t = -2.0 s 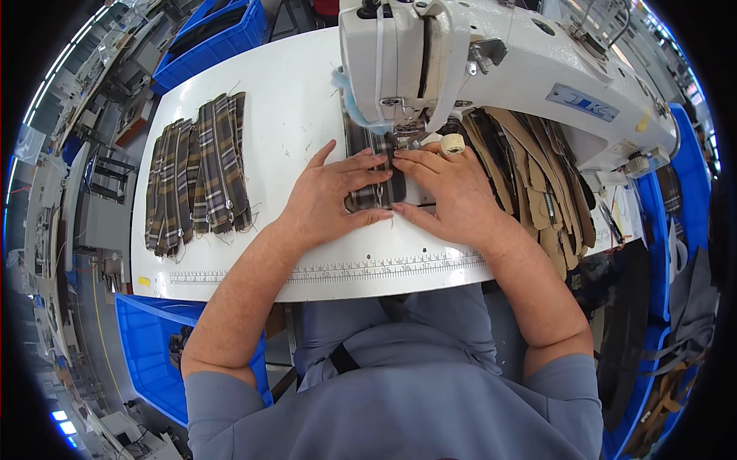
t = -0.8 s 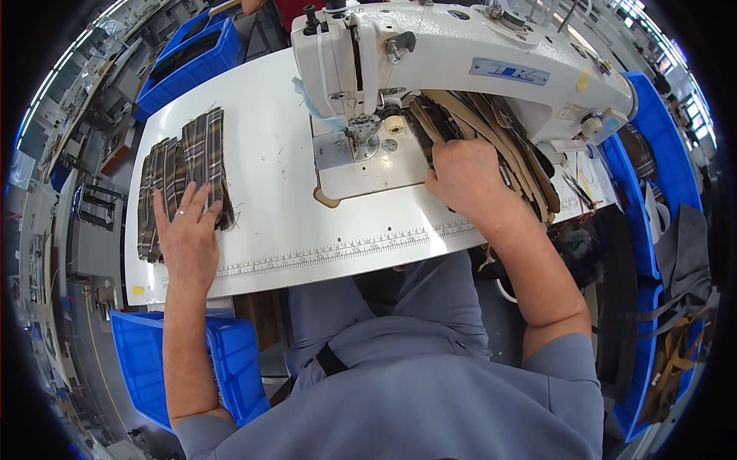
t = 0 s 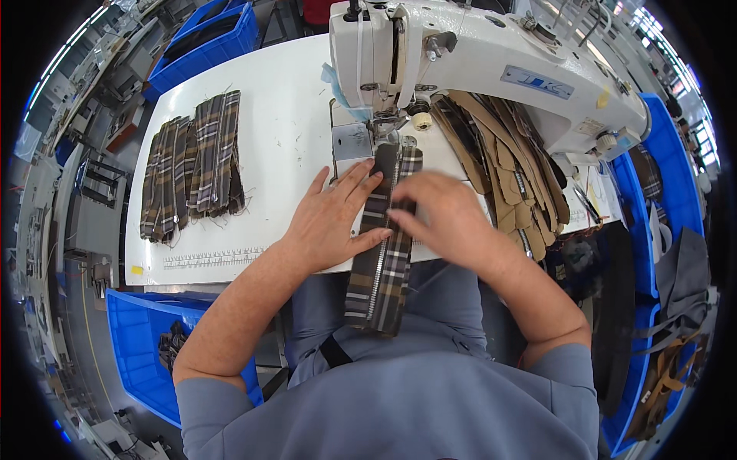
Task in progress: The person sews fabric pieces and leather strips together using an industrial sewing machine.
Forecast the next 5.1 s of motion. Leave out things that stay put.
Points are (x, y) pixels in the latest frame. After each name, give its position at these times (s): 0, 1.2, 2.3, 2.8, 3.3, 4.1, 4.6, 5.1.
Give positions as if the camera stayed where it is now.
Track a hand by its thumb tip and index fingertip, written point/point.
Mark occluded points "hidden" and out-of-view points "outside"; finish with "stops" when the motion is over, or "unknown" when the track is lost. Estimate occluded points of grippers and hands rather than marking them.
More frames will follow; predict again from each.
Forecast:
plaid fabric zipper strip: (375, 236) (443, 213) (373, 230) (370, 227) (366, 196) (347, 123) (335, 104) (274, 197)
plaid fabric zipper strip: (400, 236) (477, 197) (469, 148) stops
left hand: (384, 235)/(375, 173) (409, 219)/(402, 180) (364, 184)/(365, 147) (362, 176)/(366, 140) (366, 185)/(367, 142) (366, 172)/(366, 140) (357, 147)/(355, 129) (297, 259)/(288, 233)
right hand: (394, 216)/(401, 198) (474, 129)/(459, 118) (384, 194)/(382, 158) (381, 186)/(382, 154) stops

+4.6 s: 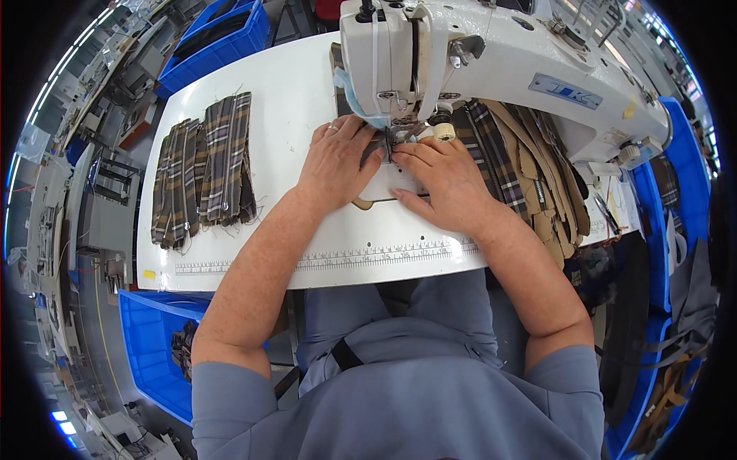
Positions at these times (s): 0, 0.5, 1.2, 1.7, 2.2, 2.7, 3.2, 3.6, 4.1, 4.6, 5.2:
plaid fabric zipper strip: (351, 106) (288, 202) (376, 246) (386, 239) (383, 216) (380, 172) (363, 124) (349, 100) (236, 143) (230, 156) (230, 156)
plaid fabric zipper strip: (492, 159) (492, 159) (492, 159) (492, 159) (492, 159) (492, 159) (492, 159) (492, 157) (485, 171) (458, 226) (389, 244)
left hand: (375, 151)/(372, 132) (312, 267)/(303, 240) (394, 231)/(387, 164) (398, 213)/(376, 148) (399, 216)/(385, 152) (393, 208)/(385, 156) (386, 184)/(383, 151) (361, 150)/(381, 135) (245, 190)/(251, 176) (450, 223)/(453, 169) (390, 236)/(377, 157)

